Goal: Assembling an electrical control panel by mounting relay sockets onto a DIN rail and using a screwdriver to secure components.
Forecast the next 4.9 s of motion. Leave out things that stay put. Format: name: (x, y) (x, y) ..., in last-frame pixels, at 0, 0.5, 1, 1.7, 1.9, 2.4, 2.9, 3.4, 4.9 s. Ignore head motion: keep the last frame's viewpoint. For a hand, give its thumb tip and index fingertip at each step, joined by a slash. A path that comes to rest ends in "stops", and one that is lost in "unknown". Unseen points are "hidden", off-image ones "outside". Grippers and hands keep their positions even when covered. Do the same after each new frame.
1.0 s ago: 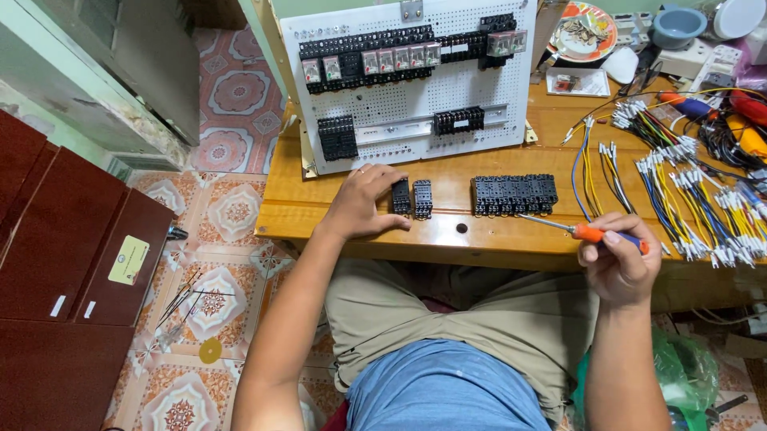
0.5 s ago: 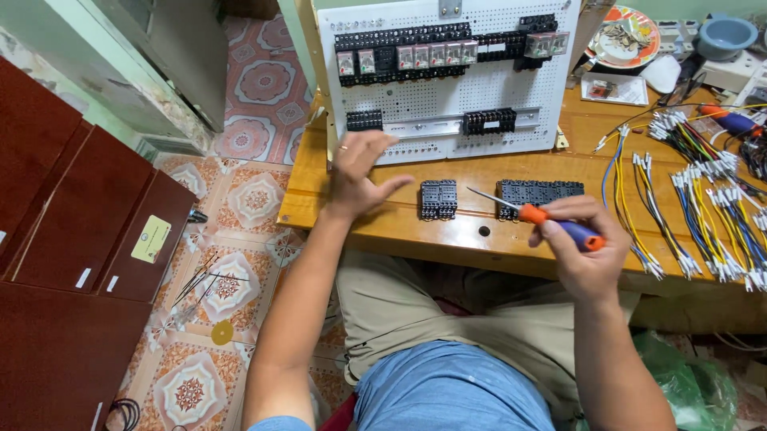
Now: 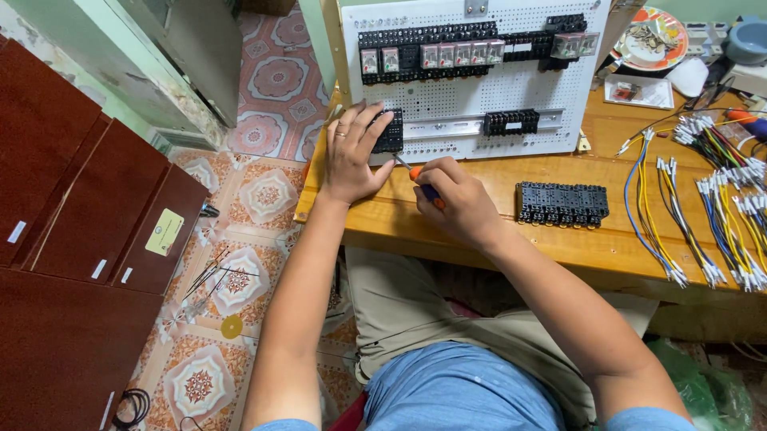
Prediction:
orange and blue screwdriver: (417, 175) (412, 172) (412, 176) (412, 181) (412, 183) (394, 174) hidden hidden (611, 233)
wide black relay socket block: (383, 131) (387, 130) (387, 131) (386, 129) (386, 130) (387, 131) (391, 130) (399, 119) (409, 167)
left hand: (393, 161)/(393, 115) (392, 157)/(394, 114) (387, 156)/(394, 114) (384, 160)/(392, 107) (403, 172)/(391, 110) (397, 168)/(392, 111) (381, 142)/(393, 109) (392, 138)/(390, 110) (425, 192)/(408, 145)
right hand: (416, 187)/(419, 182) (412, 188)/(415, 185) (395, 164)/(402, 162) (396, 164)/(403, 162) (407, 181)/(411, 177) (396, 189)/(397, 185) (373, 177)/(380, 173) (370, 153)/(372, 132) (637, 233)/(633, 236)

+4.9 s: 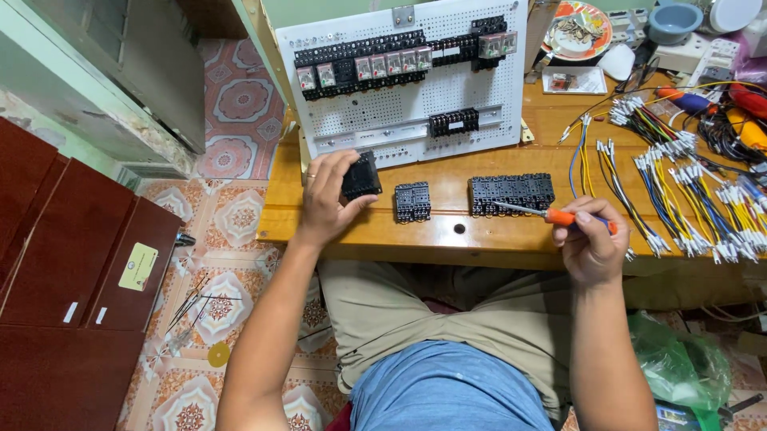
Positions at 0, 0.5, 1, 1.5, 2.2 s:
orange and blue screwdriver: (558, 217) (531, 215) (454, 196) (449, 233) (401, 241)
wide black relay socket block: (360, 176) (375, 202) (386, 202) (391, 206) (344, 213)
narrow black relay socket: (404, 202) (404, 202) (413, 199) (409, 199) (359, 206)
narrow black relay socket: (421, 201) (421, 201) (429, 198) (424, 196) (376, 204)
left hand: (379, 198)/(357, 155) (389, 222)/(381, 183) (410, 223)/(405, 178) (421, 220)/(413, 179) (374, 226)/(369, 187)
right hand: (581, 214)/(578, 217) (547, 217)/(545, 212) (434, 226)/(431, 216) (440, 250)/(438, 243) (386, 267)/(383, 261)

